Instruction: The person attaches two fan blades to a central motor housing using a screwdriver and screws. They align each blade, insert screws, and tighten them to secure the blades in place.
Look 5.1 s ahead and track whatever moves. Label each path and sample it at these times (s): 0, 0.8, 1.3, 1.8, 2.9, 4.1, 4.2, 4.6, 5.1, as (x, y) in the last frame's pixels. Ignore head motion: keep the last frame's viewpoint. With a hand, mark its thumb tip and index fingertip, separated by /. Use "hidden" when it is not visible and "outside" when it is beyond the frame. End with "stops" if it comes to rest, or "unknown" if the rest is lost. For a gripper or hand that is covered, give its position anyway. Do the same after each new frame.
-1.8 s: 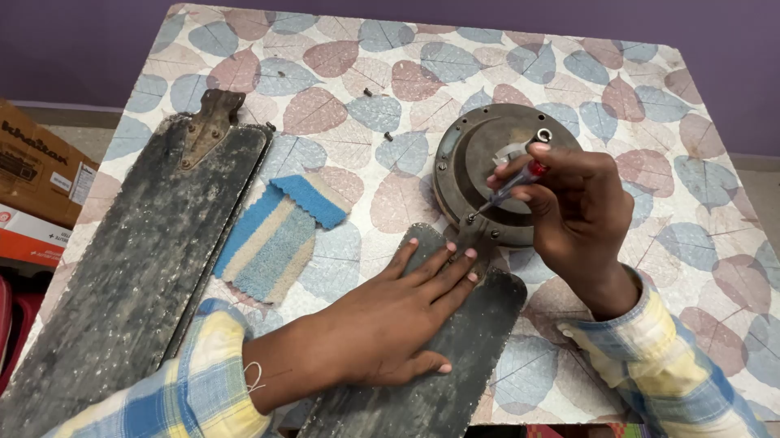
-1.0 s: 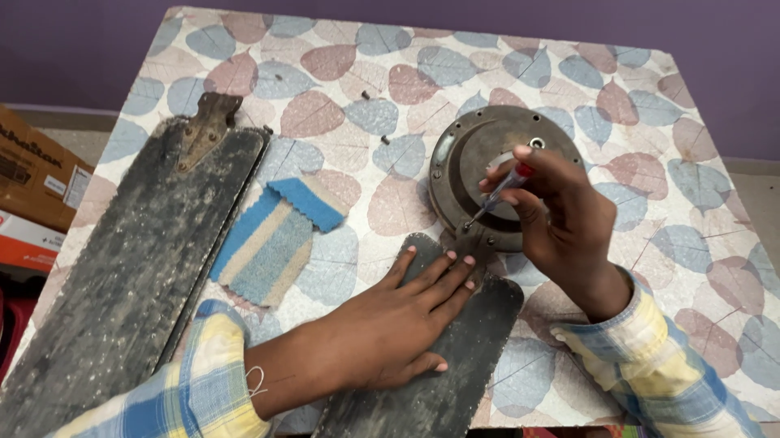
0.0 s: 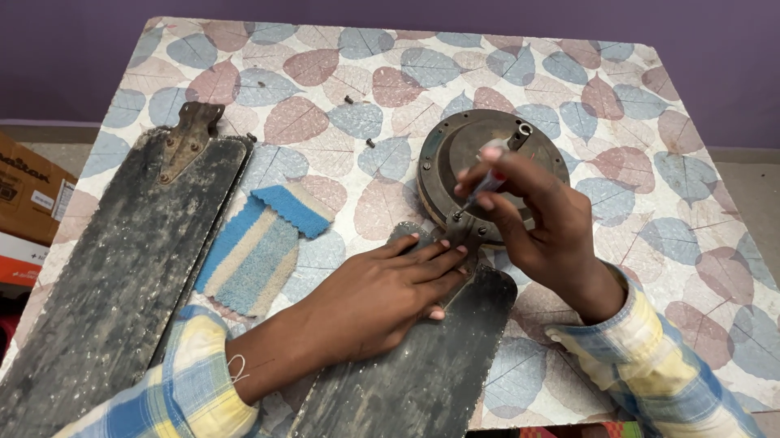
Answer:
right hand: (483, 196)/(486, 150) (489, 199)/(487, 166) (500, 195)/(498, 148) (493, 179)/(506, 139) (488, 184)/(488, 146) (485, 187)/(494, 141) (484, 189)/(493, 141) (483, 187)/(491, 157) (496, 182)/(509, 147)

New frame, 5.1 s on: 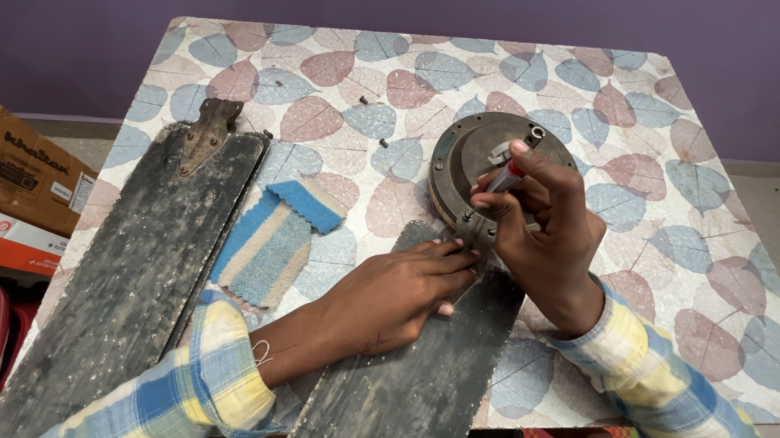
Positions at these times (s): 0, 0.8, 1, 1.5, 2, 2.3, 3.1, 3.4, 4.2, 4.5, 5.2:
clear screwdriver with red cap: (497, 184) (502, 170) (498, 177) (495, 184) (477, 202) (485, 189) (483, 203) (486, 191) (506, 176) (509, 177) (491, 189)
right hand: (503, 183)/(517, 148) (503, 183)/(506, 122) (497, 194)/(500, 136) (505, 188)/(505, 143) (496, 204)/(481, 169) (504, 190)/(490, 158) (488, 202)/(483, 183) (493, 193)/(492, 159) (534, 157)/(543, 130) (532, 158)/(552, 142) (503, 179)/(517, 153)

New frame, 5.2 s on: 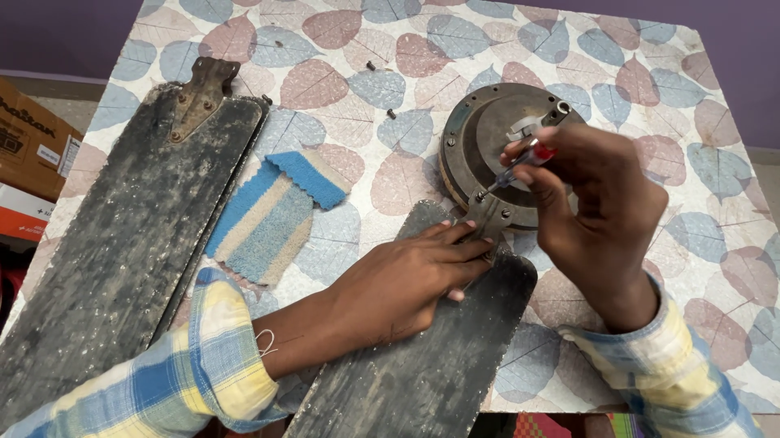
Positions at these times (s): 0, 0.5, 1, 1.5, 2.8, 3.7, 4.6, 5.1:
clear screwdriver with red cap: (514, 169) (528, 152) (526, 162) (527, 164) (524, 162) (527, 162) (504, 166) (526, 157)
left hand: (458, 291)/(488, 263) (458, 294)/(485, 266) (463, 294)/(488, 270) (460, 290)/(491, 269) (462, 300)/(486, 274) (490, 383)/(484, 302) (491, 416)/(478, 292) (486, 401)/(479, 292)
right hand: (527, 159)/(549, 130) (537, 160)/(551, 107) (530, 156)/(547, 114) (526, 158)/(548, 111) (520, 168)/(552, 115) (522, 171)/(548, 109) (491, 169)/(522, 129) (523, 165)/(561, 108)

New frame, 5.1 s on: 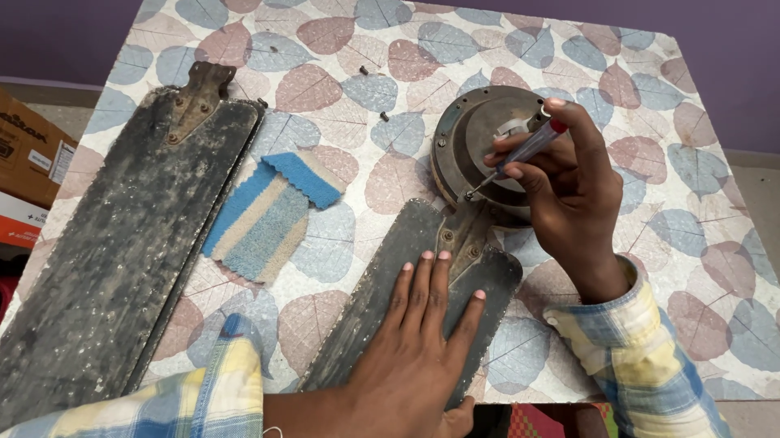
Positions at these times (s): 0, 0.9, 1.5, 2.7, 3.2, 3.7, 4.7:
clear screwdriver with red cap: (516, 156) (512, 165) (509, 159) (505, 167) (506, 165) (507, 170) (493, 161)
left hand: (479, 397)/(472, 290) (465, 393)/(473, 291) (455, 392)/(470, 291) (476, 387)/(472, 295) (479, 394)/(473, 297) (464, 393)/(472, 295) (458, 398)/(472, 293)
right hand: (513, 164)/(549, 108) (524, 153)/(547, 114) (512, 151)/(535, 109) (515, 150)/(539, 126) (515, 154)/(525, 113) (521, 163)/(530, 121) (475, 155)/(515, 109)

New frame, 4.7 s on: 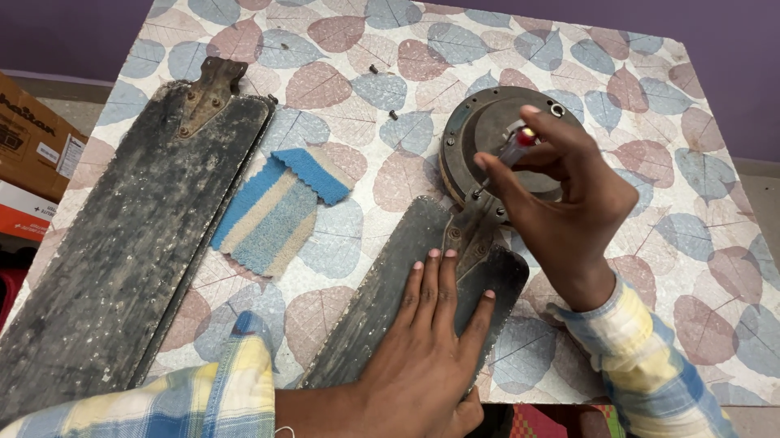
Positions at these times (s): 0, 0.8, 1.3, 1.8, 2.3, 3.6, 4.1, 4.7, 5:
clear screwdriver with red cap: (506, 159) (517, 148) (512, 150) (515, 144) (510, 158) (525, 150) (517, 154) stops
left hand: (464, 396)/(479, 292) (467, 399)/(480, 294) (462, 397)/(479, 291) (455, 390)/(477, 297) (456, 397)/(478, 291) (455, 388)/(481, 292) (463, 369)/(485, 291) (460, 397)/(480, 291) (458, 396)/(482, 290)
right hand: (486, 153)/(530, 107) (522, 157)/(536, 103) (529, 148)/(506, 117) (523, 136)/(515, 129) (513, 145)/(512, 124) (536, 140)/(534, 152) (515, 168)/(500, 165) (501, 160)/(503, 155) (490, 166)/(508, 159)

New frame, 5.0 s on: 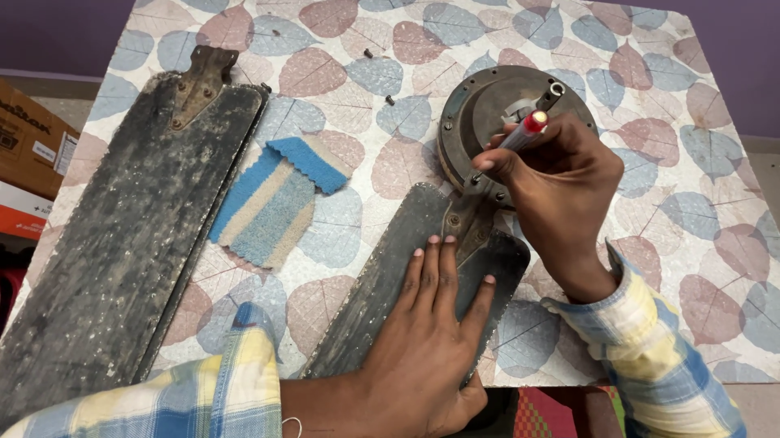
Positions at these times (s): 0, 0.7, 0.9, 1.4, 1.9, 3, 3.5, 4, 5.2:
left hand: (457, 384)/(479, 279) (461, 384)/(481, 281) (460, 384)/(480, 281) (464, 379)/(481, 279) (455, 388)/(476, 281) (464, 390)/(478, 282) (467, 388)/(480, 278) (460, 391)/(479, 282) (476, 390)/(483, 278)
right hand: (483, 152)/(501, 144) (502, 143)/(530, 89) (504, 140)/(532, 87) (534, 137)/(533, 83) (516, 137)/(530, 97) (502, 141)/(524, 87) (486, 135)/(540, 101) (506, 137)/(532, 87) (492, 139)/(538, 77)

